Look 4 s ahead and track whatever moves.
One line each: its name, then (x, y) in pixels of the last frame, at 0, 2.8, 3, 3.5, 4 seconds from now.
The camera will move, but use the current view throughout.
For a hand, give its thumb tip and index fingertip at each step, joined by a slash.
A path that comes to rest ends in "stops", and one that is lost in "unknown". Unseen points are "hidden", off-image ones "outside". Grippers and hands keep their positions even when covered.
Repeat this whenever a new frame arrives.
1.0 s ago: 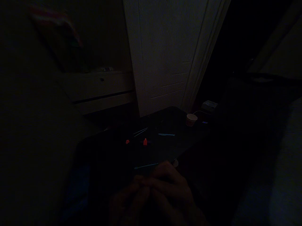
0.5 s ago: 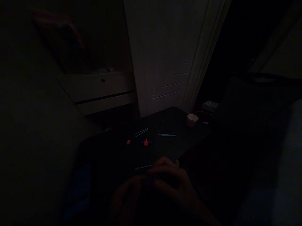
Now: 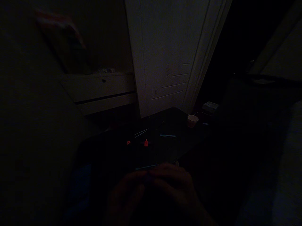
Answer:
small purple clay piece: (149, 178) (139, 162) (139, 164) (140, 169) (141, 170)
left hand: (142, 182)/(142, 177) (135, 167)/(132, 160) (135, 172)/(131, 158) (136, 178)/(135, 158) (134, 183)/(137, 164)
right hand: (151, 182)/(149, 175) (155, 191)/(147, 181) (150, 170)/(140, 166) (147, 176)/(138, 170) (150, 177)/(138, 174)

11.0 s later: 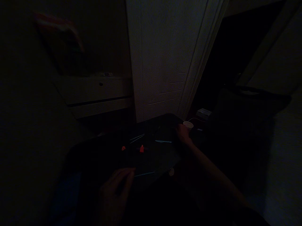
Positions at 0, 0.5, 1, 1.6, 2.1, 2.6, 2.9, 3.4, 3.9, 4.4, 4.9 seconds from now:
orange and purple clay figure: (142, 149) (142, 149) (144, 149) (138, 151) (136, 171) (138, 174) (137, 174) stops
small purple clay piece: hidden (174, 135) (178, 146) (163, 155) (147, 175) (149, 176) (150, 174) (148, 176) stops
left hand: (131, 173)/(134, 171) (141, 146)/(143, 143) (144, 148)/(143, 144) (138, 150)/(137, 150) (133, 176)/(133, 171) (141, 174)/(132, 172) (139, 175)/(129, 174) (137, 175)/(128, 173) (139, 174)/(131, 173) (141, 176)/(130, 174) (137, 176)/(127, 174)
right hand: (173, 126)/(175, 124) (172, 134)/(171, 134) (172, 148)/(173, 146) (162, 154)/(161, 151) (147, 176)/(148, 172) (147, 176)/(146, 173) (148, 179)/(146, 174) (150, 180)/(148, 175) (150, 177)/(147, 176) stops

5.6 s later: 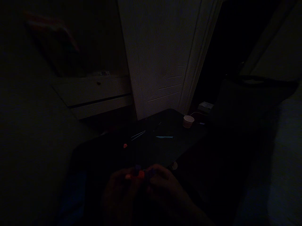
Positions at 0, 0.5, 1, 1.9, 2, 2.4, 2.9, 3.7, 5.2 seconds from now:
left hand: (138, 175)/(129, 173) (139, 177)/(128, 174) (139, 176)/(127, 173) (138, 175)/(124, 167) (138, 175)/(124, 168) (138, 177)/(127, 168) (135, 175)/(123, 167) (135, 176)/(122, 165) (138, 176)/(120, 165)
right hand: (149, 177)/(147, 174) (149, 180)/(149, 175) (148, 180)/(148, 176) (141, 178)/(142, 175) (141, 179)/(141, 177) (142, 179)/(141, 177) (144, 183)/(140, 175) (142, 181)/(140, 179) (142, 179)/(141, 180)

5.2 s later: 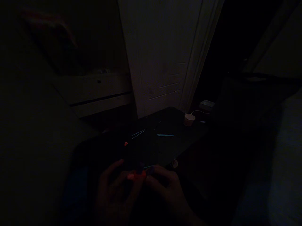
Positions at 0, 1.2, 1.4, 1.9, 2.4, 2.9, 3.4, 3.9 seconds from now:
orange and purple clay figure: (137, 175) (135, 152) (138, 147) (138, 148) (138, 149) (137, 148) (138, 148) (141, 146)
left hand: (139, 174)/(122, 162) (137, 150)/(127, 138) (141, 146)/(134, 134) (141, 148)/(136, 136) (141, 148)/(137, 137) (140, 152)/(137, 138) (139, 153)/(138, 140) (139, 152)/(130, 140)
right hand: (143, 177)/(142, 177) (156, 158)/(154, 154) (159, 156)/(156, 153) (158, 157)/(156, 155) (155, 153)/(152, 147) (139, 151)/(134, 149) (139, 151)/(137, 148) (141, 146)/(141, 143)

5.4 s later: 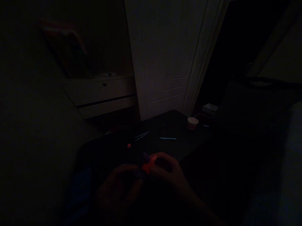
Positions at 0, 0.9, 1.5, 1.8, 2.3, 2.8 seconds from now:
orange and purple clay figure: (149, 165) (150, 167) (153, 163) (164, 146) (162, 148) (151, 156)
left hand: (138, 178)/(132, 171) (140, 175)/(134, 170) (139, 170)/(135, 165) (134, 162)/(136, 161) (131, 163)/(134, 162) (137, 161)/(136, 158)
right hand: (147, 169)/(149, 160) (146, 172)/(148, 164) (150, 166)/(152, 159) (161, 149)/(163, 145) (160, 149)/(161, 146) (150, 158)/(151, 155)

